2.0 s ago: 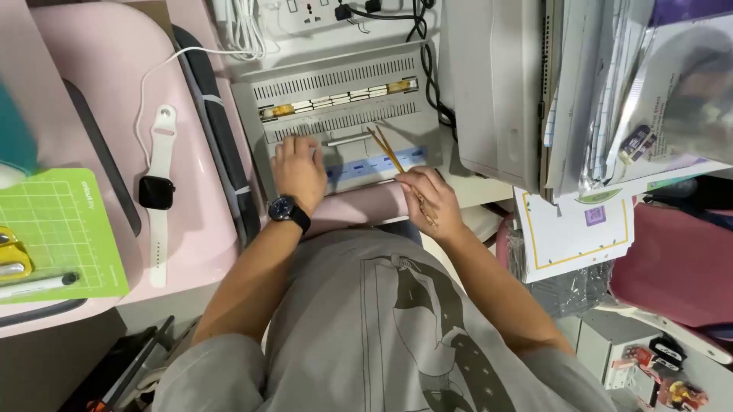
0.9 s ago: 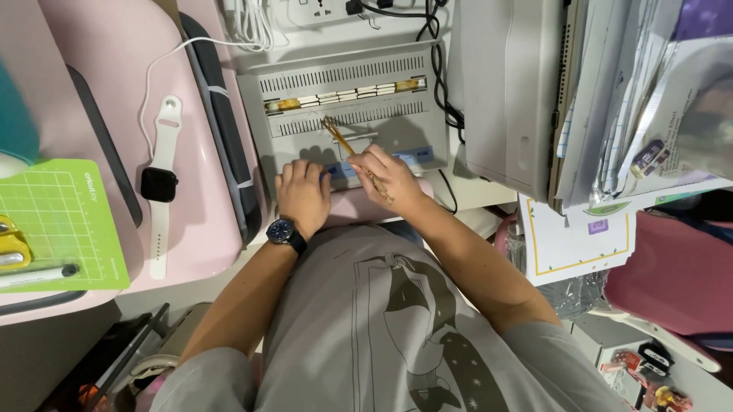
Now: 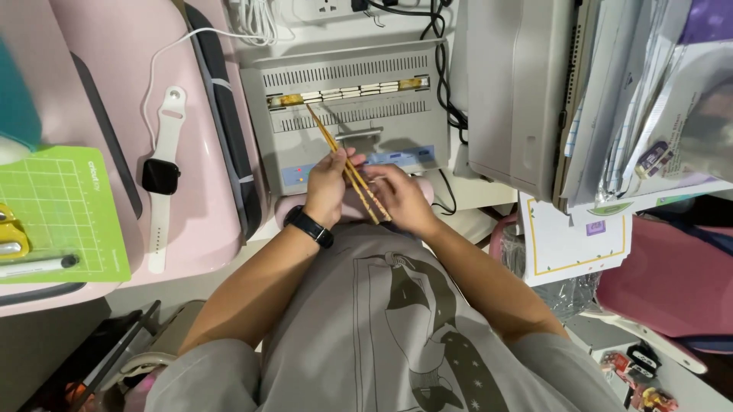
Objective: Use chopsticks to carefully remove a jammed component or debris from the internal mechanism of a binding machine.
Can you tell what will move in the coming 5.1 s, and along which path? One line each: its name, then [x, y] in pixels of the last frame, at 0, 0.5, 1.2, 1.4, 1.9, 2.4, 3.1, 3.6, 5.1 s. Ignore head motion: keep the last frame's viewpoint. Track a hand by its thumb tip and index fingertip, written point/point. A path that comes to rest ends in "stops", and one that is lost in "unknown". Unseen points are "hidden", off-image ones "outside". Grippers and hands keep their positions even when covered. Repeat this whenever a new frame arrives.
wooden chopstick: [345, 166] [343, 168] [333, 171] stops
wooden chopstick: [354, 171] [372, 155] [373, 149] [375, 144] [375, 145] [375, 144] [374, 143] stops
left hand: [338, 150]/[351, 150] [337, 157]/[351, 155] [331, 163]/[345, 162] stops
right hand: [376, 179]/[363, 169] [391, 170]/[381, 161] [391, 164]/[386, 158] [393, 160]/[390, 155] [394, 162]/[389, 157] [397, 161]/[390, 156] [399, 161]/[389, 155] [404, 159]/[391, 150] [401, 156]/[390, 148]

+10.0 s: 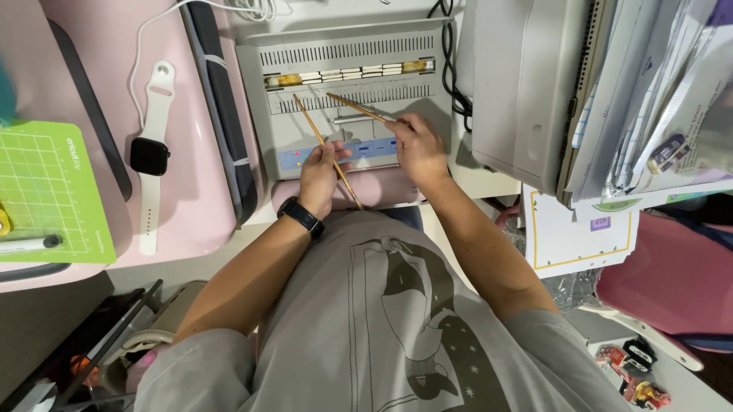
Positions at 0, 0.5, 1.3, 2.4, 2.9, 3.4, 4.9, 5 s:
wooden chopstick: [329, 152] [329, 152] [313, 148] [307, 138] [361, 167] [395, 171] [356, 134] [350, 129]
wooden chopstick: [374, 114] [375, 111] [379, 134] [354, 159] [374, 172] [406, 178] [363, 138] [357, 133]
left hand: [327, 145]/[342, 144] [327, 145]/[342, 144] [314, 127]/[327, 126] [298, 121]/[310, 125] [336, 141]/[368, 139] [375, 141]/[395, 142] [335, 129]/[343, 104] [320, 120]/[334, 102]
right hand: [402, 134]/[388, 125] [401, 129]/[387, 120] [404, 145]/[390, 137] [407, 205]/[400, 190] [408, 210]/[403, 199] [414, 186]/[405, 183] [355, 141]/[347, 134] [346, 134]/[340, 126]

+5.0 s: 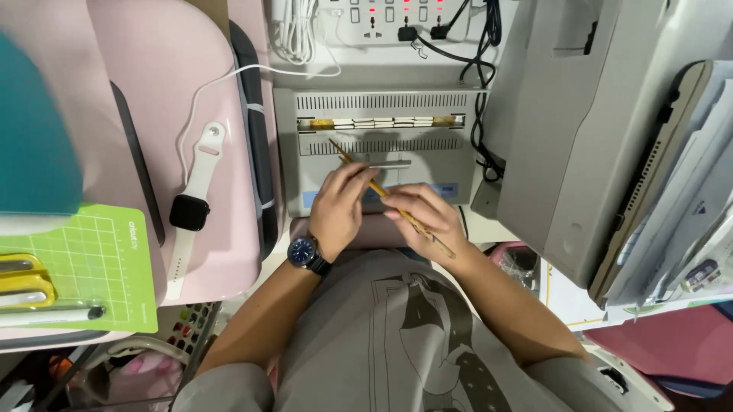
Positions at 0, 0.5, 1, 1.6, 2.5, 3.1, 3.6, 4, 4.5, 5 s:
wooden chopstick: [389, 198] [373, 192] [371, 202] [361, 165] [354, 167] [374, 160] [394, 148] [400, 148] [389, 146] [412, 163]
wooden chopstick: [396, 203] [377, 192] [375, 202] [364, 161] [359, 161] [379, 151] [399, 135] [403, 135] [401, 135] [412, 147]
left hand: [358, 181]/[373, 165] [349, 173]/[363, 156] [353, 186]/[361, 174] [351, 208]/[346, 185] [357, 207]/[355, 188] [356, 207]/[359, 196] [355, 208]/[360, 198] [356, 210]/[359, 199] [356, 209]/[360, 200] [362, 211]/[365, 201]
right hand: [389, 207]/[383, 199] [366, 199]/[361, 186] [366, 205]/[360, 200] [365, 165]/[356, 163] [356, 167]/[347, 168] [390, 152]/[382, 147] [424, 134]/[414, 131] [431, 135]/[422, 130] [445, 139]/[431, 137] [465, 157]/[451, 153]

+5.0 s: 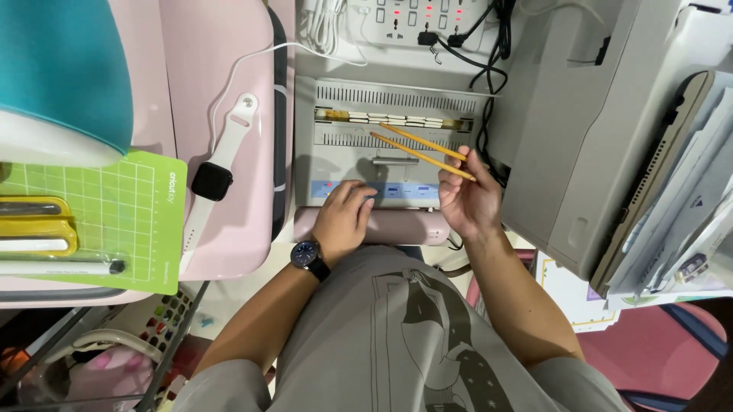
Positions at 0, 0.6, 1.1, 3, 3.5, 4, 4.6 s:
wooden chopstick: [423, 157] [433, 182] [430, 184] [422, 189] [434, 241] [511, 356] outside
wooden chopstick: [424, 142] [433, 166] [431, 169] [431, 184] [442, 233] [522, 352] outside
right hand: [473, 155]/[461, 150] [478, 169]/[467, 164] [484, 178]/[472, 173] [440, 191]/[435, 184] [462, 254]/[451, 246] [547, 381]/[530, 365] outside

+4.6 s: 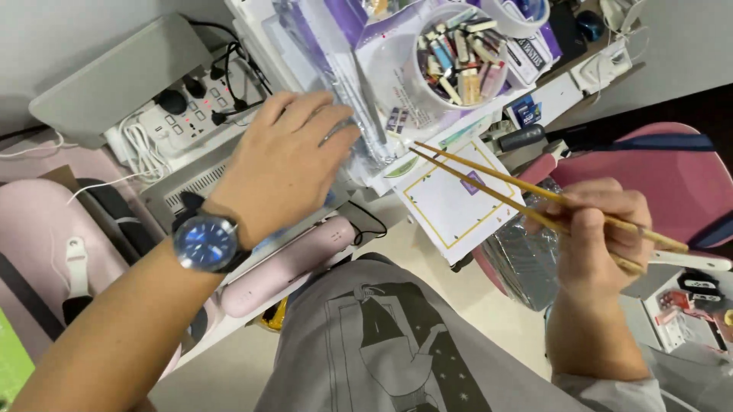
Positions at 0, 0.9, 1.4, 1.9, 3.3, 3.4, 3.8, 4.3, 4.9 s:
wooden chopstick: [526, 211] [548, 133] [579, 127] [581, 195] [534, 191] [531, 192] [514, 207] [488, 239] [463, 255]
wooden chopstick: [546, 195] [553, 105] [585, 94] [591, 176] [538, 175] [533, 175] [510, 182] [476, 216] [452, 234]
left hand: [342, 151]/[354, 132] [356, 129]/[384, 110] [357, 124]/[385, 108] [386, 151]/[411, 129] [429, 173]/[429, 152] [447, 198]/[442, 166] [462, 228]/[453, 201] [487, 261]/[482, 247] [470, 279]/[445, 243]
right hand: [589, 210]/[576, 203] [552, 95]/[541, 113] [589, 83]/[574, 103] [628, 175]/[613, 175] [593, 168]/[580, 170] [586, 165]/[576, 168] [559, 167]/[555, 167] [511, 193]/[509, 195] [481, 207]/[479, 212]

